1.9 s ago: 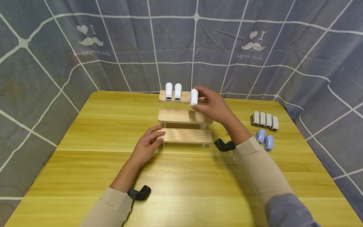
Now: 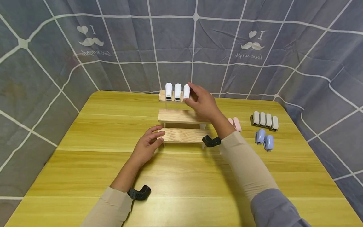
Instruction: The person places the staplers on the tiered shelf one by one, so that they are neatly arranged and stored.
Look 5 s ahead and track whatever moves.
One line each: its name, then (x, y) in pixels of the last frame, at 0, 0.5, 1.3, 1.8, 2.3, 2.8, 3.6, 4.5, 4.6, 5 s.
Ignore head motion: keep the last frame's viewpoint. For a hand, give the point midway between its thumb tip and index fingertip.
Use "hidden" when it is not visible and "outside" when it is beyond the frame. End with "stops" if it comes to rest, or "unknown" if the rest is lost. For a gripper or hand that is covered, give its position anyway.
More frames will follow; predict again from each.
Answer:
right hand: (184, 91) (185, 90) (187, 90) (205, 90) (235, 102) (263, 118) (269, 136) (267, 140) stops

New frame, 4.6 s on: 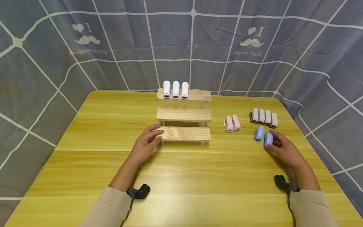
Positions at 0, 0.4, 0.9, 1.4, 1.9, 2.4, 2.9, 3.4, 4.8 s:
blue mini stapler: (268, 140) (268, 140) (268, 139) (270, 137) (271, 134) (268, 129) (258, 123) (248, 114) (216, 96)
right hand: (266, 138) (266, 138) (267, 137) (269, 136) (269, 132) (266, 126) (256, 121) (246, 113) (213, 95)

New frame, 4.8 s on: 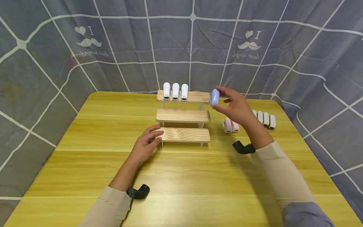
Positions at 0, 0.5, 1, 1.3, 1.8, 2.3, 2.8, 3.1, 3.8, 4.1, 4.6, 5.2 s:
blue mini stapler: (214, 97) (203, 93) (196, 91) (194, 91) stops
right hand: (212, 97) (200, 92) (193, 90) (192, 90) (191, 92) (191, 92) (190, 92) (190, 92) (211, 97) (229, 107) (248, 119) (258, 128)

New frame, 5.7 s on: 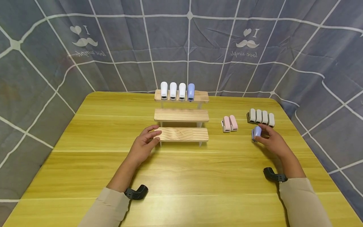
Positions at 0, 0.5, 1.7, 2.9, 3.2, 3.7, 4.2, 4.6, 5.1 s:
blue mini stapler: (256, 133) (257, 133) (256, 133) (247, 126) (243, 121) (236, 113) (229, 106) (222, 101) (212, 95)
right hand: (255, 131) (255, 132) (255, 132) (245, 124) (241, 119) (235, 111) (227, 105) (220, 100) (210, 94)

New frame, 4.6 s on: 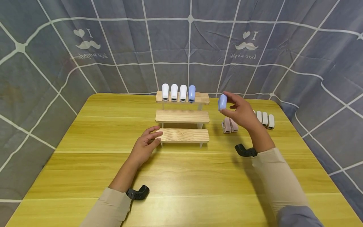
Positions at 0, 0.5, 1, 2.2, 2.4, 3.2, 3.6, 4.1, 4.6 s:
blue mini stapler: (222, 102) (212, 96) (204, 94) (201, 93) stops
right hand: (220, 101) (210, 96) (201, 93) (198, 92) (199, 93) (216, 98) (225, 107) (230, 116) (229, 120)

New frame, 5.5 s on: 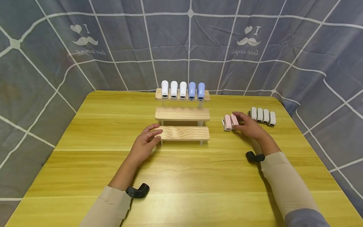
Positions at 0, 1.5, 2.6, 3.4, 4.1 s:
pink mini stapler: (234, 121) (235, 122) (237, 117) (229, 111) (205, 111)
right hand: (231, 119) (233, 120) (236, 115) (227, 110) (203, 109)

